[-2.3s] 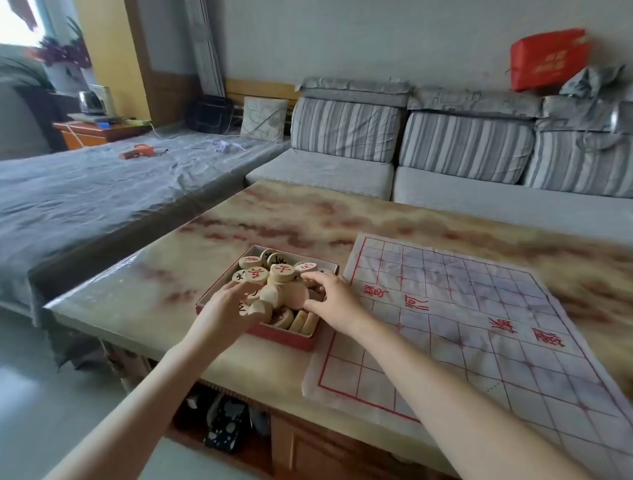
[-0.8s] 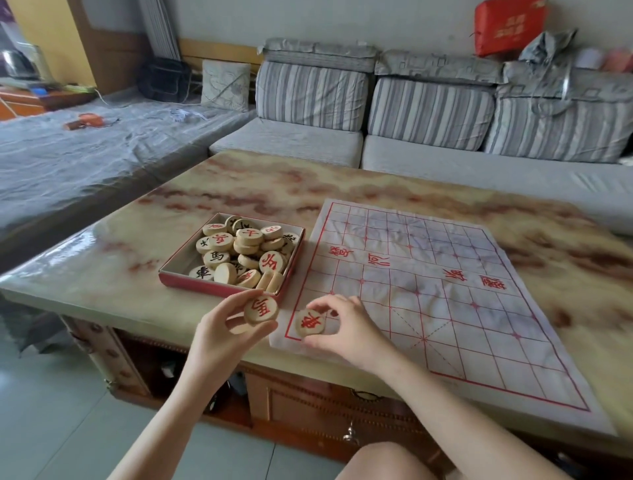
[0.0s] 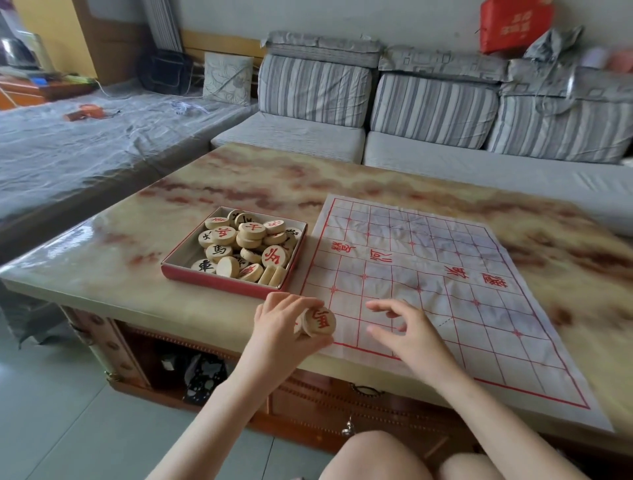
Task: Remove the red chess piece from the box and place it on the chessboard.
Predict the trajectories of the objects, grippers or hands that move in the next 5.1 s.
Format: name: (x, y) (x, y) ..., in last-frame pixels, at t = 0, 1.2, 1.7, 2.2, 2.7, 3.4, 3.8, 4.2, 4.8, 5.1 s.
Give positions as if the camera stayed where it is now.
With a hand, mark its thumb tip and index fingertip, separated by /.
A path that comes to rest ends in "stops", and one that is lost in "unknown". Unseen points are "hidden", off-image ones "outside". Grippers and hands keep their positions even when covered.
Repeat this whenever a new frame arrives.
red horse chess piece: (318, 321) (325, 333) stops
red soldier chess piece: (274, 256) (274, 253) (309, 253) (377, 310) (388, 314) (365, 271) stops
red advisor chess piece: hidden hidden (243, 250) (296, 279) (308, 288) (328, 292) (396, 346) stops
left hand: (332, 339)/(322, 300) (247, 266)/(235, 255) (246, 266)/(237, 228) (307, 302)/(302, 255) (326, 311)/(317, 272) (342, 311)/(336, 271) (415, 364)/(408, 322) (410, 356)/(407, 312) (264, 271)/(249, 262) (268, 272)/(265, 264)
right hand: (364, 326)/(361, 303) (278, 255)/(276, 240) (312, 257)/(306, 242) (365, 330)/(366, 292) (376, 329)/(380, 298) (359, 275)/(371, 253) (423, 294)/(419, 281) (410, 301)/(405, 285) (281, 274)/(276, 256) (268, 277)/(267, 260)

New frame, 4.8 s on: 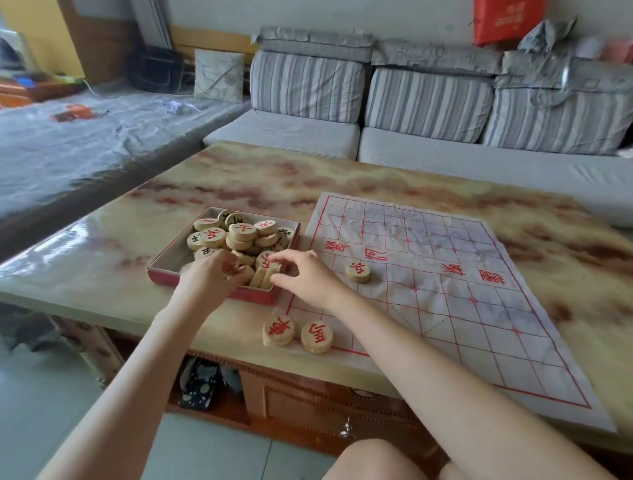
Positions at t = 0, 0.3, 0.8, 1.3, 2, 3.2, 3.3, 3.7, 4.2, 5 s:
red elephant chess piece: (240, 274) (239, 274) (230, 255) (274, 272) (338, 295) (356, 345) stops
black soldier chess piece: hidden hidden (270, 248) (328, 262) (413, 281) (420, 243) (413, 236) stops
red advisor chess piece: (242, 230) (242, 230) (242, 230) (242, 230) (242, 230) (242, 230) (242, 230) (242, 230) (245, 230) (303, 255)
red general chess piece: (265, 226) (265, 226) (265, 226) (265, 226) (265, 226) (265, 226) (265, 226) (265, 226) (265, 226) (359, 257)
left hand: (252, 274)/(237, 264) (255, 275)/(253, 266) (245, 267)/(235, 240) (285, 288)/(281, 254) (351, 315)/(344, 279) (370, 251)/(371, 240) (369, 246)/(371, 235) (333, 243)/(338, 234) (257, 239)/(246, 219) (316, 270)/(312, 239)
right hand: (270, 276)/(265, 258) (256, 279)/(255, 262) (276, 246)/(274, 241) (327, 257)/(319, 251) (401, 294)/(406, 269) (407, 250)/(419, 235) (402, 243)/(414, 229) (398, 233)/(415, 223) (288, 231)/(288, 211) (357, 270)/(352, 244)

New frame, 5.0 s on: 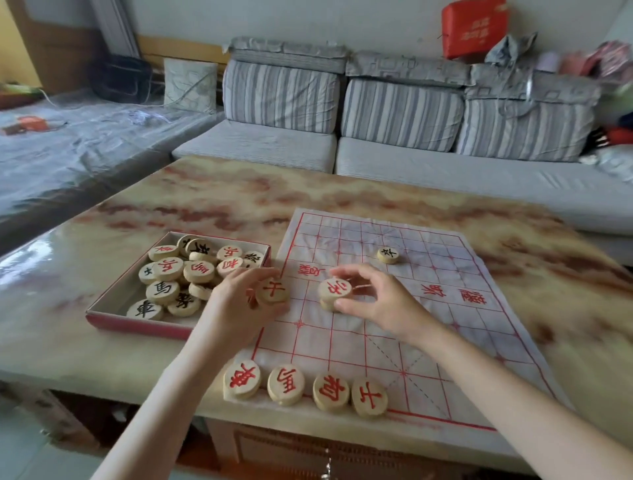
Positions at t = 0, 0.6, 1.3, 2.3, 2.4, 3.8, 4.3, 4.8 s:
red advisor chess piece: (272, 290) (371, 366) (459, 414) hidden hidden (460, 416) stops
red general chess piece: (335, 290) (419, 410) hidden (417, 411) stops
red horse chess piece: (199, 270) (199, 270) (199, 270) (206, 273) (201, 270) (404, 339) (452, 372) (545, 416)
red elephant chess piece: (229, 265) (229, 265) (229, 265) (229, 265) (229, 265) (505, 410) (508, 431) (511, 432)
left hand: (287, 308)/(282, 271) (385, 390)/(381, 332) (478, 440)/(466, 375) (218, 287)/(220, 262) (211, 279)/(207, 255) (423, 358)/(416, 318) (473, 396)/(468, 351) (573, 442)/(566, 391)
right hand: (333, 306)/(327, 275) (414, 436)/(413, 383) (515, 413)/(510, 375) (312, 303)/(309, 276) (286, 289)/(285, 260) (480, 436)/(481, 376) (484, 457)/(486, 390) (606, 463)/(612, 410)

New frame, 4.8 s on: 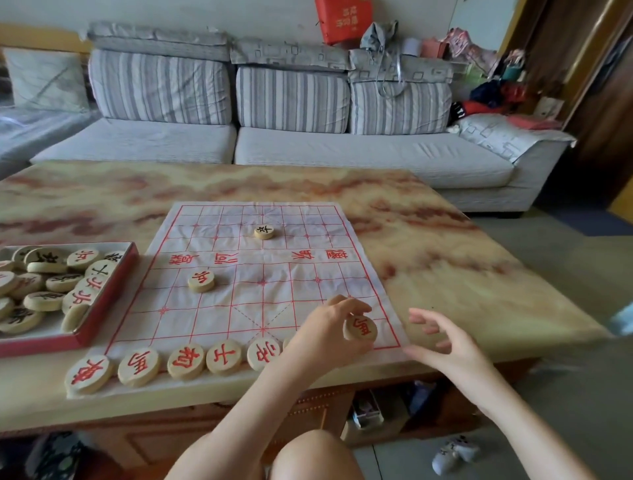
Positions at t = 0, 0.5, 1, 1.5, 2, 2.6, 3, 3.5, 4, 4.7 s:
red horse chess piece: (360, 329) (373, 339) stops
red soldier chess piece: (79, 300) (79, 300) (79, 300) (79, 300) (79, 300) (81, 294) (67, 290) (59, 278) (147, 282) (139, 283)
red soldier chess piece: (92, 284) (92, 284) (92, 284) (92, 284) (92, 284) (101, 279) (99, 276) (140, 251) (216, 256) (267, 280)
left hand: (374, 341)/(373, 306) (390, 354)/(387, 309) (349, 361)/(350, 317) (330, 341)/(327, 304) (82, 307)/(88, 288) (81, 298)/(83, 274) (76, 296)/(71, 278) (80, 278)/(65, 254) (148, 281)/(144, 264) (142, 272)/(143, 260)
right hand: (403, 351)/(406, 312) (408, 349)/(408, 315) (366, 360)/(359, 325) (335, 340)/(334, 301) (162, 300)/(161, 277) (96, 271)/(85, 267) (88, 282)/(86, 277) (141, 255)/(134, 241) (220, 256)/(214, 244) (268, 273)/(271, 269)

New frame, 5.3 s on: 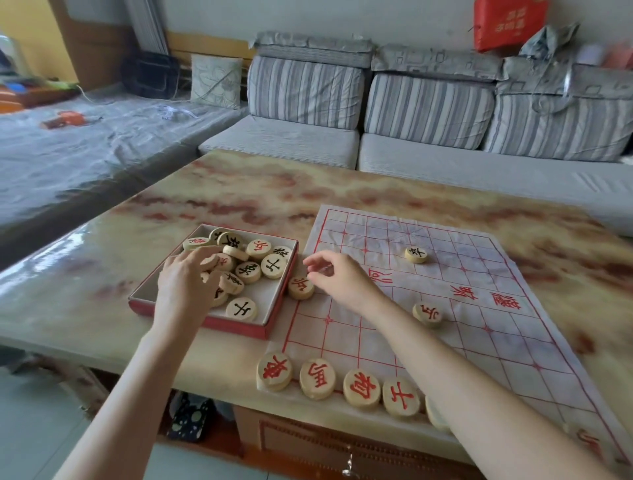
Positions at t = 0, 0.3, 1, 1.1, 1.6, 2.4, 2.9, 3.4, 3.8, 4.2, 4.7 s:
red soldier chess piece: (210, 261) (200, 257) (204, 249) (223, 247) (401, 295) (490, 326) stops
red soldier chess piece: (259, 247) (259, 247) (268, 244) (291, 243) (494, 310) (556, 338) stops
red cannon chess piece: (219, 263) (219, 263) (219, 263) (219, 263) (219, 263) (219, 263) (219, 263) (217, 263) (216, 263) (215, 260) (233, 256)
red cannon chess piece: (235, 253) (235, 253) (235, 253) (235, 253) (235, 253) (235, 253) (235, 253) (235, 253) (235, 253) (237, 253) (277, 243)
left hand: (219, 270)/(217, 250) (203, 262)/(192, 239) (220, 263)/(206, 235) (239, 262)/(227, 234) (416, 309)/(403, 277) (504, 334)/(487, 301) (449, 290)/(440, 270) (261, 263)/(267, 247) (224, 265)/(212, 249) (226, 267)/(217, 246) (251, 264)/(237, 242)
right hand: (309, 273)/(303, 265) (270, 255)/(262, 231) (257, 256)/(264, 233) (277, 251)/(286, 231) (477, 314)/(486, 288) (544, 346)/(550, 318) (493, 314)/(491, 287) (342, 282)/(336, 261) (256, 262)/(256, 238) (232, 260)/(230, 244) (256, 255)/(267, 230)

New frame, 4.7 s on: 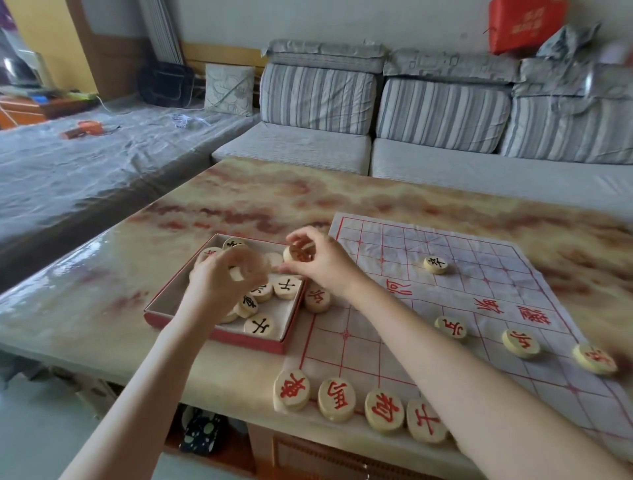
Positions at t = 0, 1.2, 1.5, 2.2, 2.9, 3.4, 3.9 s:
red cannon chess piece: (251, 267) (348, 329) stops
red cannon chess piece: (296, 254) (588, 386) (583, 387) stops
red chariot chess piece: (209, 255) (209, 255) (209, 255) (209, 255) (213, 252) (249, 242) (500, 370)
left hand: (270, 277)/(255, 253) (481, 369)/(478, 340) (480, 372)/(482, 345) (287, 290)/(294, 273) (221, 251)/(212, 245) (262, 242)/(251, 230) (522, 393)/(508, 353)
right hand: (275, 268)/(286, 241) (552, 391)/(572, 368) (552, 393)/(570, 366) (349, 312)/(345, 296) (265, 294)/(260, 285) (329, 293)/(321, 283) (542, 352)/(527, 339)

